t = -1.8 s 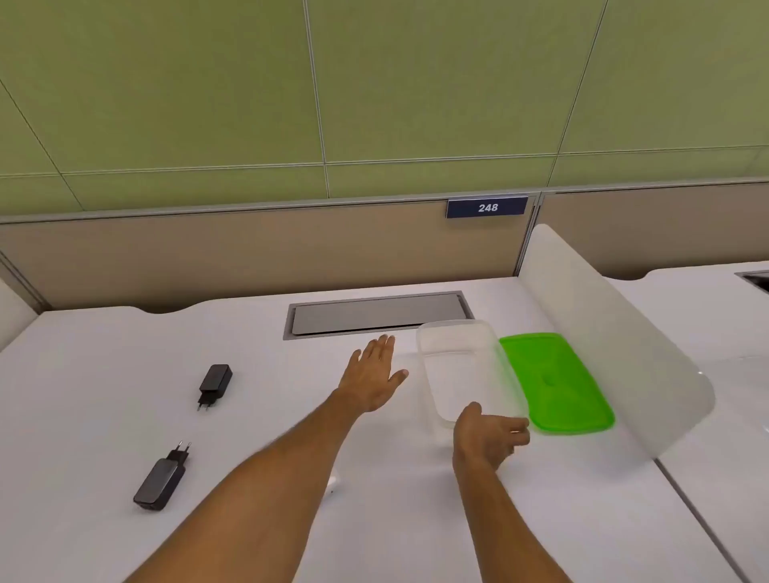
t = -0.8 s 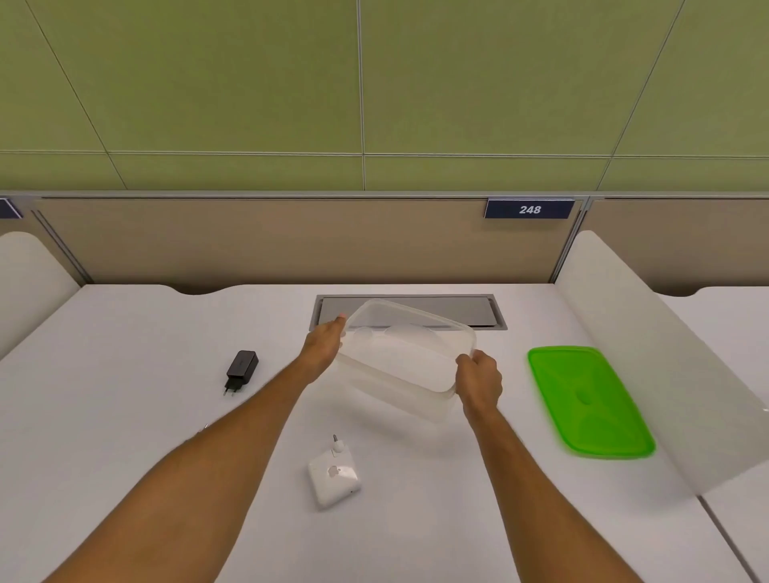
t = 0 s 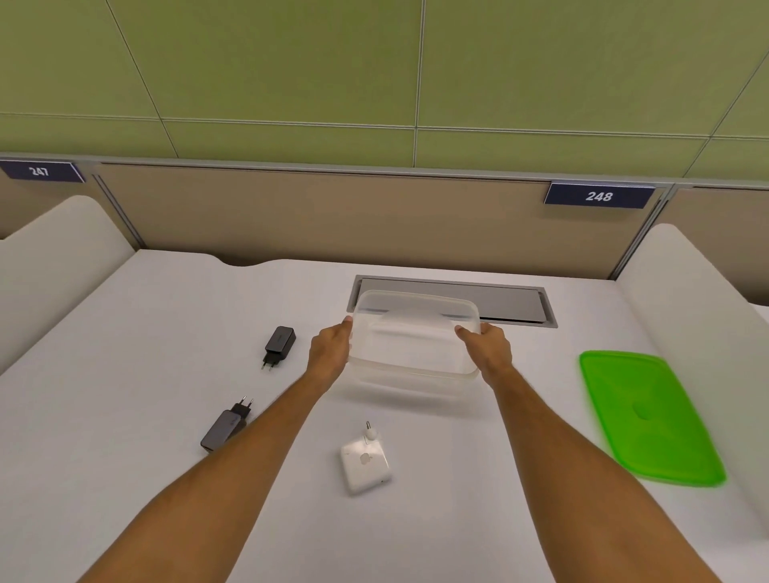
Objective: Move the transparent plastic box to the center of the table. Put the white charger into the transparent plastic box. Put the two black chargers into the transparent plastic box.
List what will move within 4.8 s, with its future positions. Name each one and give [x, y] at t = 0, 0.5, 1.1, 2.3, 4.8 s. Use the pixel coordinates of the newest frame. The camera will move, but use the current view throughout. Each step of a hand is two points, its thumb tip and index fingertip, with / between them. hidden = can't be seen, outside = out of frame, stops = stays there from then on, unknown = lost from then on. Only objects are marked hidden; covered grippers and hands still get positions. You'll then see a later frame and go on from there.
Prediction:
white charger: [365, 463] [365, 463] [365, 463] [353, 454] [422, 364]
left hand: [346, 316]/[355, 339] [345, 331]/[353, 355] [336, 359]/[348, 368] [330, 422]/[312, 392] unknown
right hand: [459, 326]/[467, 333] [460, 331]/[466, 339] [472, 334]/[488, 334] [336, 462]/[378, 416] [247, 424]/[221, 411]

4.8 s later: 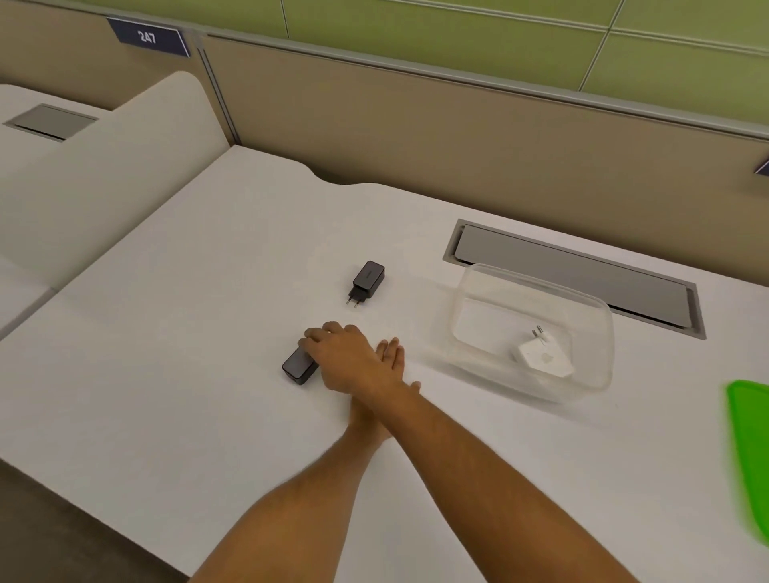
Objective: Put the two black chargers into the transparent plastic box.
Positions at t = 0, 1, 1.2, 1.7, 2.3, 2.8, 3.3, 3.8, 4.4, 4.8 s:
larger black charger with gray face: [303, 363] [358, 272] [424, 243] [490, 311] [486, 315] [494, 317] stops
smaller black charger: [368, 280] [368, 280] [368, 280] [368, 280] [368, 280] [368, 280] [368, 280] [361, 289] [366, 291] [388, 246]
right hand: [331, 361]/[307, 341] [376, 286]/[363, 255] [435, 259]/[435, 229] [498, 320]/[500, 307] [491, 317]/[497, 304] [451, 260]/[457, 263] [398, 287]/[380, 267] [384, 292]/[358, 268] [388, 293]/[376, 276] [403, 260]/[402, 235]

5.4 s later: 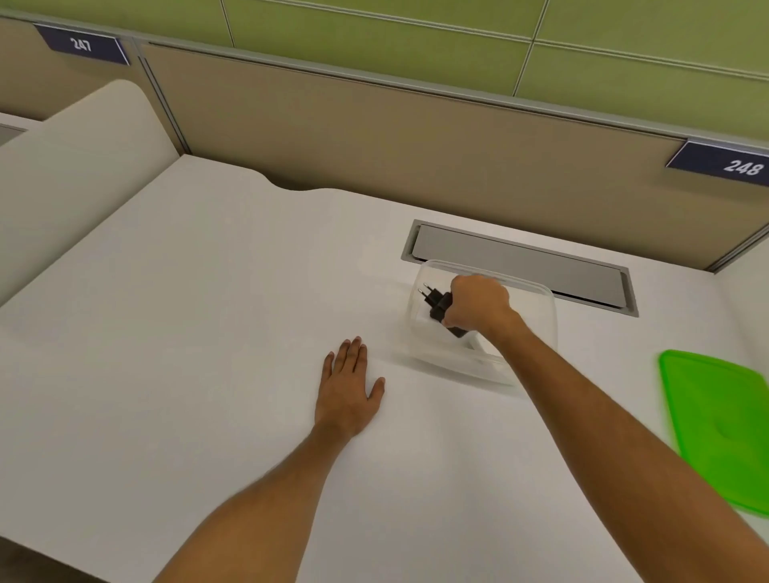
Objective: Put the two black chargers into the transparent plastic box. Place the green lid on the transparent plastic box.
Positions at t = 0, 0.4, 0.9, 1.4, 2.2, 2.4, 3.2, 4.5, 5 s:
smaller black charger: [442, 307] [433, 328] [438, 334] [438, 334] [438, 334] [438, 334] [438, 334] [438, 334] hidden
green plastic lid: [721, 427] [721, 427] [721, 427] [721, 427] [721, 427] outside outside [558, 288] [508, 302]
left hand: [378, 377]/[360, 343] [378, 377]/[360, 343] [378, 377]/[360, 343] [376, 376]/[358, 343] [407, 317]/[397, 288] [452, 310]/[441, 273] [507, 322]/[503, 281] [434, 261]/[437, 245] [424, 262]/[427, 250]
right hand: [449, 315]/[456, 301] [440, 330]/[442, 315] [445, 302]/[461, 302] [541, 314]/[546, 327] [711, 475]/[714, 466] [713, 487]/[718, 480] [747, 429]/[751, 429] [657, 259]/[614, 267] [555, 294]/[566, 290]

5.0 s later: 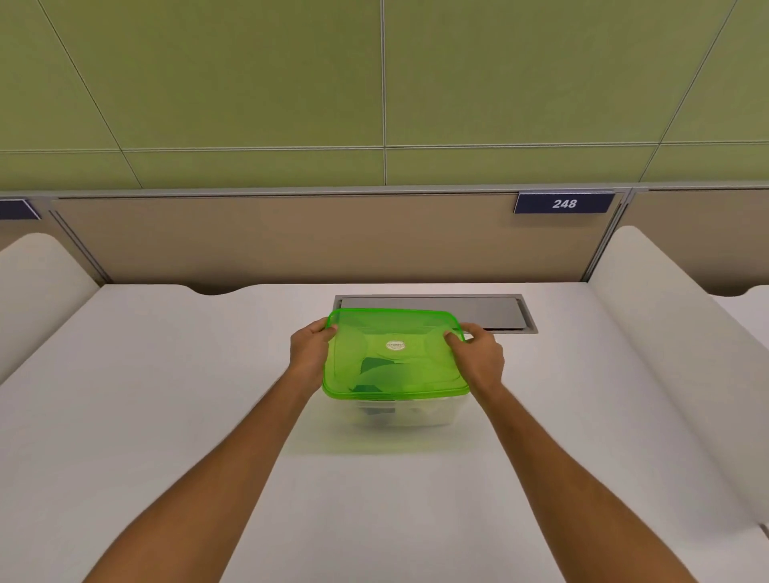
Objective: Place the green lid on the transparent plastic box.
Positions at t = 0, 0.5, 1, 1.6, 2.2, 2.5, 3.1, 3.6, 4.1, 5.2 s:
green plastic lid: [395, 352] [398, 361] [400, 366] [400, 368] [401, 370] [400, 368] [399, 371] [396, 375] stops
left hand: [336, 333]/[338, 322] [344, 340]/[345, 331] [347, 344]/[350, 333] [347, 328]/[347, 327] [345, 329]/[350, 335] [344, 350]/[337, 376] [341, 358]/[337, 389] [346, 323]/[351, 343] [341, 328]/[350, 341] [337, 329]/[341, 351]
right hand: [448, 333]/[460, 328] [447, 340]/[459, 333] [448, 348]/[462, 342] [451, 323]/[451, 337] [453, 325]/[459, 340] [455, 342]/[469, 366] [463, 354]/[469, 374] [456, 354]/[463, 361] [441, 326]/[448, 341] [445, 327]/[458, 340]

